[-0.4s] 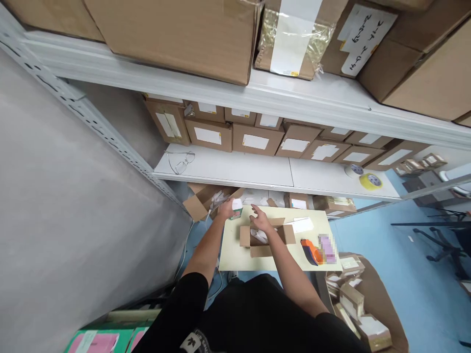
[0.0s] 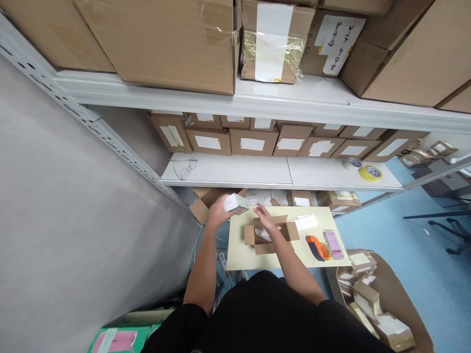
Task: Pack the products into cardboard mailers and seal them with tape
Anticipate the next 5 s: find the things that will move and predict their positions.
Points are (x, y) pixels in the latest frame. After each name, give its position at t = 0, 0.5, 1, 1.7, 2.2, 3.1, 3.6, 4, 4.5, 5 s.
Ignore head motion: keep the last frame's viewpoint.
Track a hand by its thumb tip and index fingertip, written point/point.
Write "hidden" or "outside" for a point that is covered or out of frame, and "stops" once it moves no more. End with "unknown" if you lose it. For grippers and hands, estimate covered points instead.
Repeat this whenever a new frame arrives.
pale green and white product box: (236, 204) (261, 218) (273, 231) (275, 234) (289, 271) outside outside outside outside outside
open brown cardboard mailer: (270, 234) (270, 234) (270, 234) (276, 233) (292, 272) outside outside outside outside outside
left hand: (238, 210)/(231, 196) (257, 227)/(251, 207) (265, 241)/(255, 220) (269, 248)/(268, 244) (284, 292)/(286, 286) outside outside outside outside outside
right hand: (254, 209)/(256, 203) (279, 216)/(271, 217) (290, 224)/(291, 221) (288, 233)/(287, 220) (302, 256)/(295, 244) outside outside outside outside outside

